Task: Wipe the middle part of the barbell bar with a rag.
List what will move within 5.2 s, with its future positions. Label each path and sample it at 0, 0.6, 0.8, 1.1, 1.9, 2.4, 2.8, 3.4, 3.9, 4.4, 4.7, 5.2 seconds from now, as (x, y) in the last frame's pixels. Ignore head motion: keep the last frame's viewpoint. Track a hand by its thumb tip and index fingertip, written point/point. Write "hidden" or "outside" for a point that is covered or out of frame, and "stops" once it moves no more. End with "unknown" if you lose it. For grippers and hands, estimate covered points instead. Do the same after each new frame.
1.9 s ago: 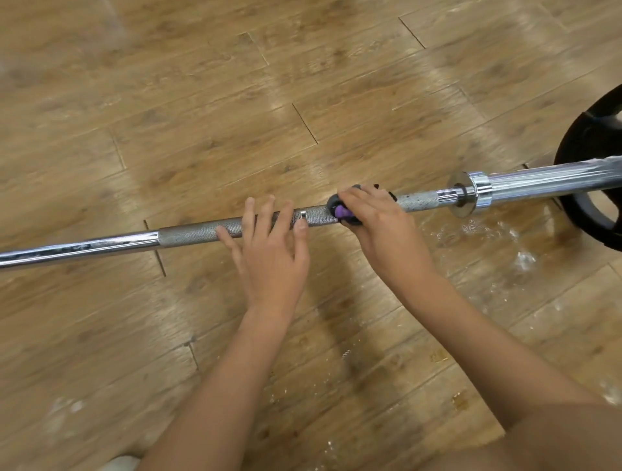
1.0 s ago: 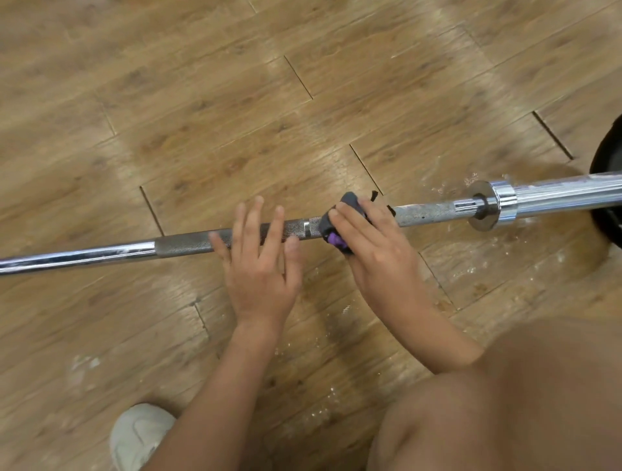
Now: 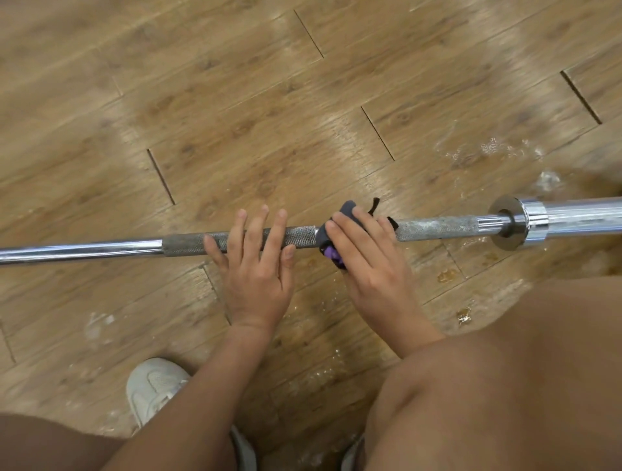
dark gray and purple rag: (343, 231) (355, 250) (329, 248) (336, 224) (329, 159) (337, 130) (330, 121) (397, 100) (385, 100) (398, 115) (400, 135) (392, 164)
steel barbell with black weight plate: (309, 236) (320, 252) (303, 248) (305, 230) (303, 163) (309, 134) (303, 124) (350, 106) (348, 105) (352, 124) (354, 145) (351, 173)
left hand: (283, 237)/(276, 207) (288, 252)/(282, 222) (288, 246)/(282, 217) (286, 228)/(281, 199) (281, 160)/(273, 139) (279, 128)/(273, 111) (276, 116)/(274, 105) (325, 113)/(319, 91) (327, 112)/(322, 86) (325, 134)/(320, 102) (326, 155)/(320, 123) (330, 179)/(326, 152)
right hand: (346, 245)/(337, 219) (360, 252)/(352, 232) (350, 253)/(326, 231) (350, 237)/(330, 212) (343, 172)/(329, 141) (351, 141)/(335, 115) (345, 134)/(329, 106) (403, 109)/(401, 83) (388, 112)/(383, 88) (399, 123)/(394, 101) (412, 143)/(401, 119) (398, 180)/(396, 146)

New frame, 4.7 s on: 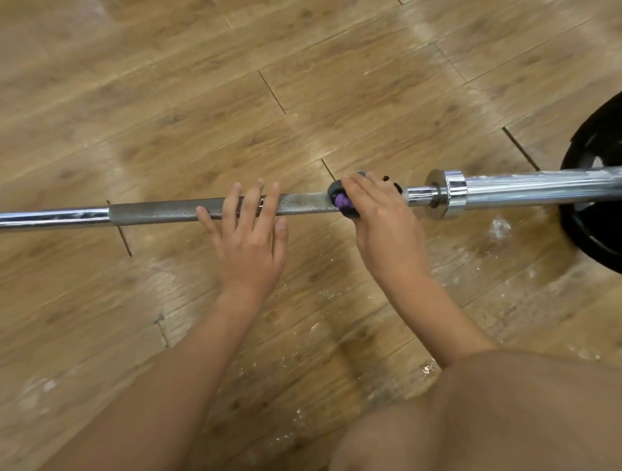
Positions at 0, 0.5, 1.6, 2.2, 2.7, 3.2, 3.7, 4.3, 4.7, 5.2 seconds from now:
dark gray and purple rag: (347, 195) (340, 222) (346, 277) (331, 308) (367, 309) (352, 261) (344, 226) (350, 200) (344, 198) (358, 190)
steel barbell with black weight plate: (304, 203) (302, 230) (306, 283) (300, 314) (319, 314) (316, 274) (309, 233) (313, 207) (314, 205) (332, 198)
left hand: (276, 214)/(270, 183) (280, 237)/(276, 210) (284, 283)/(276, 259) (291, 316)/(281, 286) (292, 315)/(282, 285) (286, 273)/(281, 248) (283, 229)/(281, 214) (283, 202)/(282, 191) (287, 197)/(287, 180) (324, 213)/(316, 174)
right hand: (357, 204)/(348, 179) (348, 237)/(343, 206) (364, 291)/(346, 258) (343, 320)/(330, 290) (374, 316)/(363, 291) (358, 274)/(351, 244) (339, 227)/(339, 215) (338, 201)/(344, 182) (342, 203)/(347, 185) (356, 192)/(360, 177)

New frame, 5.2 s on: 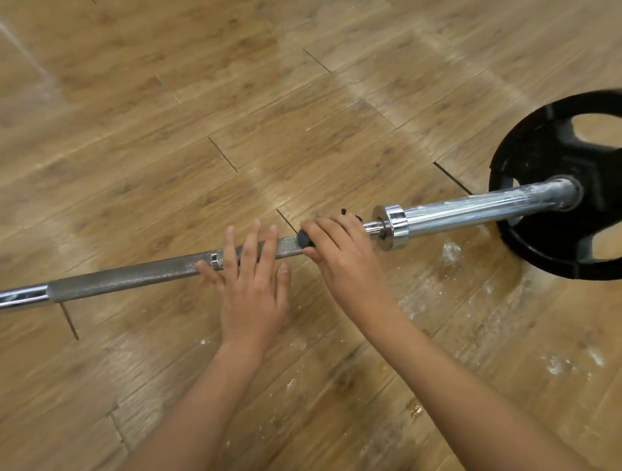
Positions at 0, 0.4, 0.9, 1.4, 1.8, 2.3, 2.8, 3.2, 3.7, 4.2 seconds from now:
dark gray and purple rag: (309, 236) (313, 213) (315, 200) (312, 197) (318, 199) (376, 179) (360, 177) (356, 177) (357, 173) (372, 190)
steel barbell with black weight plate: (286, 247) (287, 223) (286, 209) (281, 212) (286, 211) (312, 208) (311, 207) (310, 205) (312, 206) (325, 209)
left hand: (280, 262)/(268, 226) (275, 237)/(265, 208) (275, 218)/(266, 199) (278, 223)/(266, 200) (283, 226)/(265, 192) (294, 235)/(284, 198) (295, 228)/(291, 195) (294, 232)/(290, 189) (301, 231)/(288, 192) (317, 211)/(309, 187)
right hand: (307, 238)/(309, 223) (312, 215)/(311, 201) (304, 210)/(307, 193) (306, 211)/(302, 198) (315, 206)/(312, 195) (370, 196)/(362, 182) (361, 183)/(362, 171) (355, 184)/(355, 177) (357, 183)/(354, 181) (371, 214)/(366, 199)

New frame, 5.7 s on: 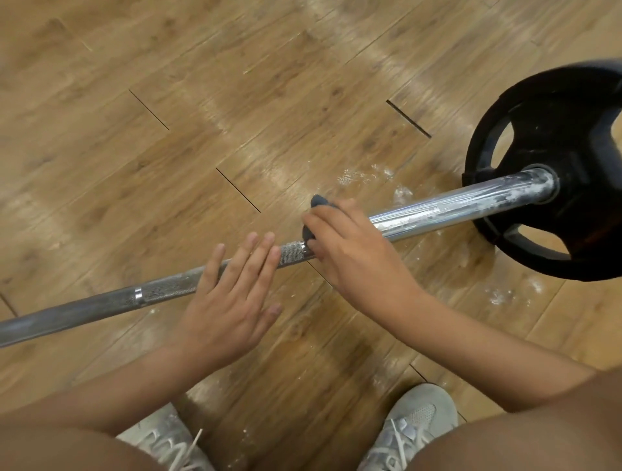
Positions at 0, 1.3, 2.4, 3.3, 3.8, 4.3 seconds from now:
dark gray and purple rag: (317, 216) (337, 171) (360, 130) (326, 114) (316, 99) (319, 76)
steel barbell with black weight plate: (288, 254) (299, 203) (294, 168) (285, 132) (279, 125) (275, 106)
left hand: (279, 295)/(269, 241) (295, 240)/(279, 191) (293, 202)/(273, 149) (280, 179)/(273, 113) (279, 132)/(258, 103) (268, 108)/(254, 83)
right hand: (317, 235)/(312, 224) (346, 187)/(342, 164) (366, 133)/(355, 133) (337, 121)/(320, 111) (324, 101)/(309, 95) (326, 92)/(313, 72)

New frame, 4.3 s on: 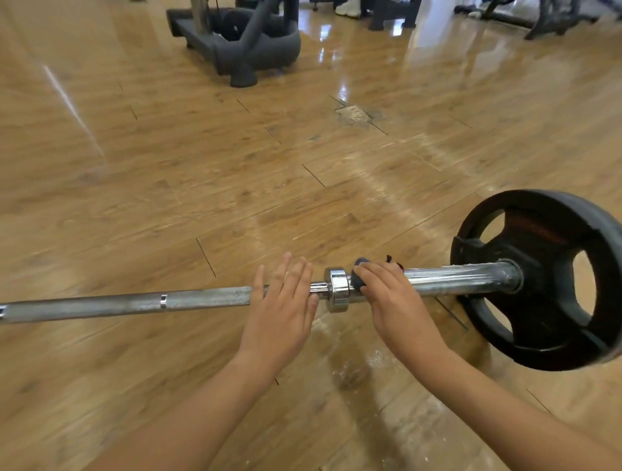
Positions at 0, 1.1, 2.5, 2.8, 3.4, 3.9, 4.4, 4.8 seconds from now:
dark gray and purple rag: (363, 272) (353, 240) (352, 223) (354, 229) (375, 263) (380, 294) (397, 320) (413, 343)
steel barbell with black weight plate: (318, 289) (311, 253) (311, 238) (312, 247) (317, 279) (264, 318) (269, 348) (365, 367)
left hand: (312, 292)/(303, 266) (307, 250)/(296, 230) (307, 234)/(296, 215) (307, 244)/(297, 223) (317, 276)/(306, 249) (348, 311)/(339, 279) (358, 352)/(346, 309) (347, 392)/(352, 334)
right hand: (367, 286)/(358, 268) (360, 246)/(350, 243) (363, 225)/(354, 231) (367, 231)/(357, 236) (384, 268)/(373, 265) (382, 309)/(374, 294) (404, 328)/(392, 316) (411, 365)/(404, 343)

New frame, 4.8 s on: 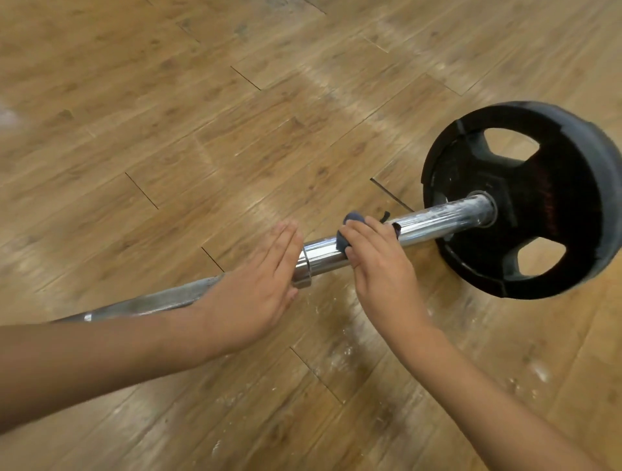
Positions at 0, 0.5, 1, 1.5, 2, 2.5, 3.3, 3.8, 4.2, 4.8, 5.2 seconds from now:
dark gray and purple rag: (353, 230) (359, 265) (386, 286) (355, 296) (344, 277) (345, 242) (338, 203) (333, 181) (329, 171) (355, 148) (352, 149)
steel barbell with black weight plate: (309, 259) (330, 294) (346, 321) (340, 323) (332, 299) (319, 272) (313, 224) (312, 202) (309, 190) (321, 173) (320, 171)
left hand: (295, 282)/(294, 233) (289, 324)/(317, 283) (295, 368)/(326, 322) (294, 365)/(323, 319) (288, 336)/(314, 291) (292, 312)/(303, 254) (301, 218)/(284, 193) (297, 193)/(285, 170) (294, 181)/(284, 158) (307, 177)/(289, 154) (306, 176)/(290, 151)
right hand: (352, 249)/(346, 232) (365, 282)/(355, 263) (392, 296)/(384, 280) (363, 306)/(353, 301) (354, 280)/(344, 274) (355, 246)/(345, 239) (342, 204)/(334, 200) (339, 190)/(330, 182) (338, 184)/(328, 171) (359, 149)/(351, 155) (356, 153)/(348, 156)

